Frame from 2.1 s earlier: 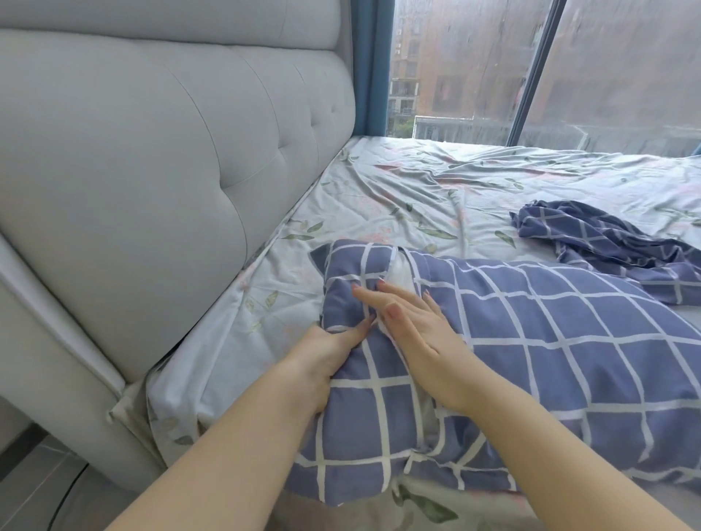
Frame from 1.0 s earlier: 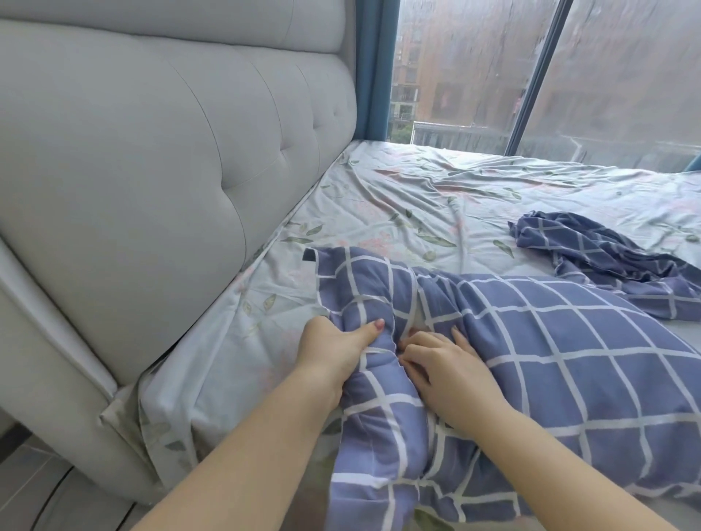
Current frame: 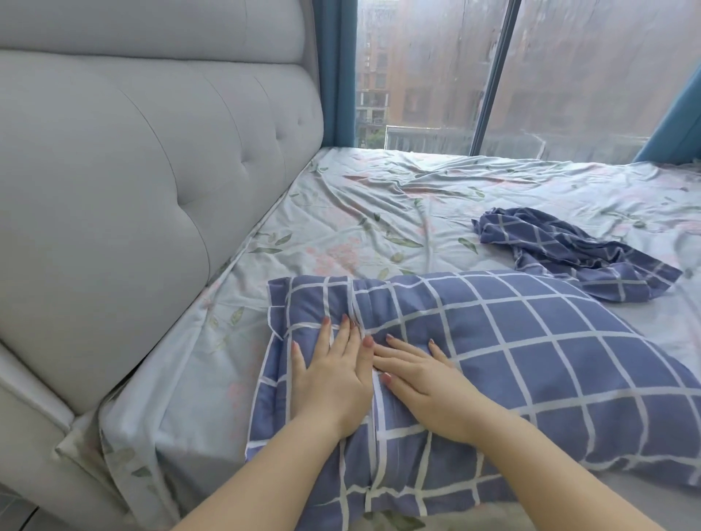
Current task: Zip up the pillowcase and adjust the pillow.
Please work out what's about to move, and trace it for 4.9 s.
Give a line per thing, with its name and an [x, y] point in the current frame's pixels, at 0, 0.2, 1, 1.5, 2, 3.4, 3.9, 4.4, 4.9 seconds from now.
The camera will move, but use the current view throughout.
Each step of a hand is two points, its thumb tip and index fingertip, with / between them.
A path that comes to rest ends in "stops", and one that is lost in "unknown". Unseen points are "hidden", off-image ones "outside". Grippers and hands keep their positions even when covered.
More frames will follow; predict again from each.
pillow in blue checked pillowcase: [471, 372] [465, 375] [464, 382] [439, 382] [433, 301] [476, 286] [458, 308] [438, 308] [432, 312]
left hand: [366, 343]/[354, 315] [369, 329]/[352, 303] [405, 321]/[373, 331] [382, 298]/[372, 330] [356, 177]/[365, 211] [426, 261]/[388, 264] [408, 340]/[398, 362] [354, 341]/[345, 353] [340, 329]/[350, 357]
right hand: [381, 368]/[358, 346] [440, 333]/[429, 308] [581, 315]/[606, 303] [635, 337]/[628, 366] [630, 332]/[660, 338] [554, 329]/[557, 311] [585, 340]/[583, 365] [532, 389]/[531, 390] [448, 355]/[450, 343]

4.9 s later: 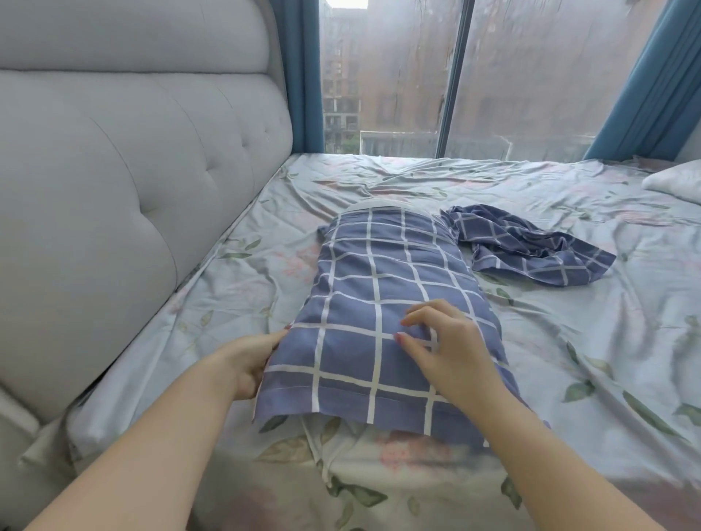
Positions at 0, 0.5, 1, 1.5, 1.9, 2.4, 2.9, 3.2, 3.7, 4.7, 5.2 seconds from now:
pillow in blue checked pillowcase: [386, 301] [395, 305] [395, 303] [395, 304] [396, 302] [394, 300] [393, 301] [392, 289] [400, 280] [401, 280] [393, 288]
left hand: [303, 323]/[315, 349] [303, 325]/[315, 336] [310, 304]/[315, 324] [305, 329]/[318, 330] [311, 339]/[315, 348] [296, 322]/[304, 322] [285, 312]/[298, 307] [348, 299]/[339, 286] [374, 280]/[376, 280] [379, 290]/[379, 283] [369, 276]/[380, 310]
right hand: [398, 338]/[400, 327] [299, 356]/[313, 346] [308, 363]/[320, 365] [328, 320]/[330, 329] [348, 302]/[342, 310] [292, 359]/[310, 337] [328, 321]/[322, 332] [377, 289]/[359, 291] [401, 267]/[386, 266] [397, 283]/[394, 297] [373, 293]/[366, 303]

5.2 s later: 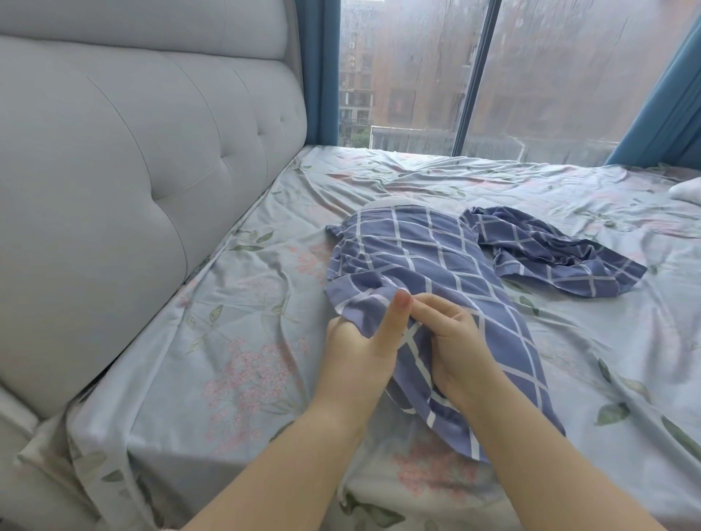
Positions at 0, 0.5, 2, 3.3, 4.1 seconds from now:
pillow in blue checked pillowcase: [427, 296] [426, 302] [419, 312] [403, 307] [372, 306]
left hand: [407, 283]/[411, 320] [348, 332]/[353, 332] [332, 367]/[321, 374] [316, 358]/[322, 354] [334, 333]/[336, 351]
right hand: [403, 300]/[394, 310] [383, 301]/[376, 294] [348, 289]/[358, 297] [415, 291]/[420, 274] [398, 345]/[403, 360]

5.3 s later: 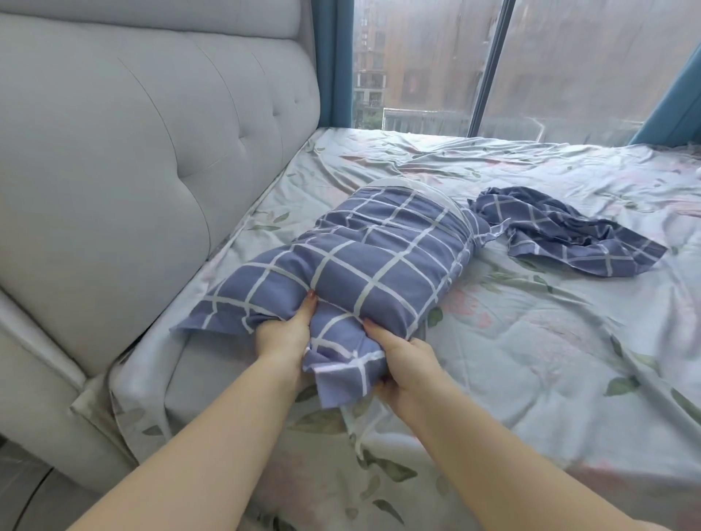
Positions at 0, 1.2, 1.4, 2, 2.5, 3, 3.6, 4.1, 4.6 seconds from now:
pillow in blue checked pillowcase: [361, 268] [359, 268] [359, 275] [355, 275] [358, 285] [357, 267] [360, 262] [362, 257] [365, 254]
left hand: [318, 290]/[298, 306] [367, 316]/[356, 322] [373, 334]/[383, 348] [370, 315]/[361, 322] [401, 361]/[396, 322] [395, 307]/[376, 307] [417, 335]/[417, 282] [405, 319]/[387, 275] [376, 295]/[374, 280]
right hand: [359, 324]/[361, 329] [382, 333]/[374, 335] [383, 333]/[374, 337] [397, 342]/[386, 348] [420, 346]/[390, 328] [393, 331]/[382, 321] [416, 307]/[392, 299] [400, 308]/[397, 293] [393, 297]/[385, 281]

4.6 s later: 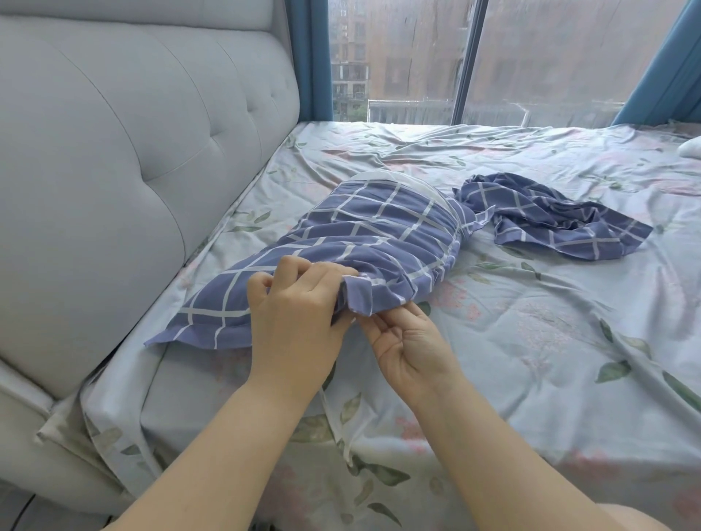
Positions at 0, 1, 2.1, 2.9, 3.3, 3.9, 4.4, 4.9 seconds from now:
pillow in blue checked pillowcase: [342, 252] [343, 251] [341, 249] [337, 242] [334, 242] [341, 245] [344, 258] [337, 270]
left hand: [354, 295]/[352, 280] [356, 301]/[357, 273] [340, 257]/[321, 278] [332, 239]/[311, 255] [347, 259]/[338, 233] [342, 284]/[342, 246] [343, 304]/[360, 278] [344, 280]/[335, 296]
right hand: [374, 295]/[366, 279] [380, 297]/[372, 282] [359, 294]/[361, 300] [348, 268]/[357, 260] [365, 269]/[363, 254] [378, 295]/[375, 282] [352, 310]/[348, 307] [349, 343]/[349, 332]

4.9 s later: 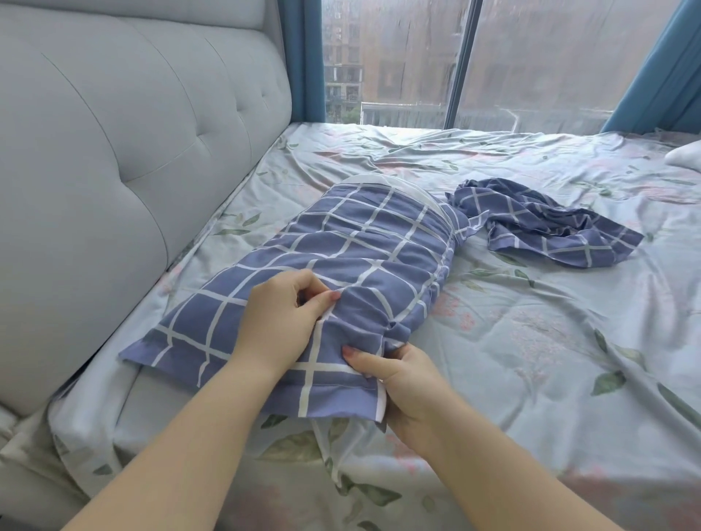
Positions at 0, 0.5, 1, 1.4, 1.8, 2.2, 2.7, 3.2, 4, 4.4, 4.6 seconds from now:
pillow in blue checked pillowcase: [326, 279] [330, 279] [329, 284] [329, 281] [326, 283] [328, 287] [326, 286] [324, 286] [341, 313] [383, 286] [362, 317]
left hand: [334, 289]/[325, 307] [334, 305]/[331, 312] [334, 296]/[336, 269] [330, 298]/[323, 294] [349, 322]/[336, 290] [369, 340]/[354, 335] [397, 390]/[366, 311] [308, 384]/[352, 370] [256, 330]/[196, 312] [248, 264]/[225, 248] [340, 311]/[327, 288]
right hand: [339, 357]/[339, 344] [329, 395]/[333, 373] [338, 384]/[340, 367] [339, 360]/[342, 358] [349, 338]/[352, 343] [385, 304]/[387, 317] [394, 289]/[393, 298] [426, 263]/[414, 280] [423, 288]/[428, 279] [455, 315]/[451, 299] [412, 365]/[405, 365]

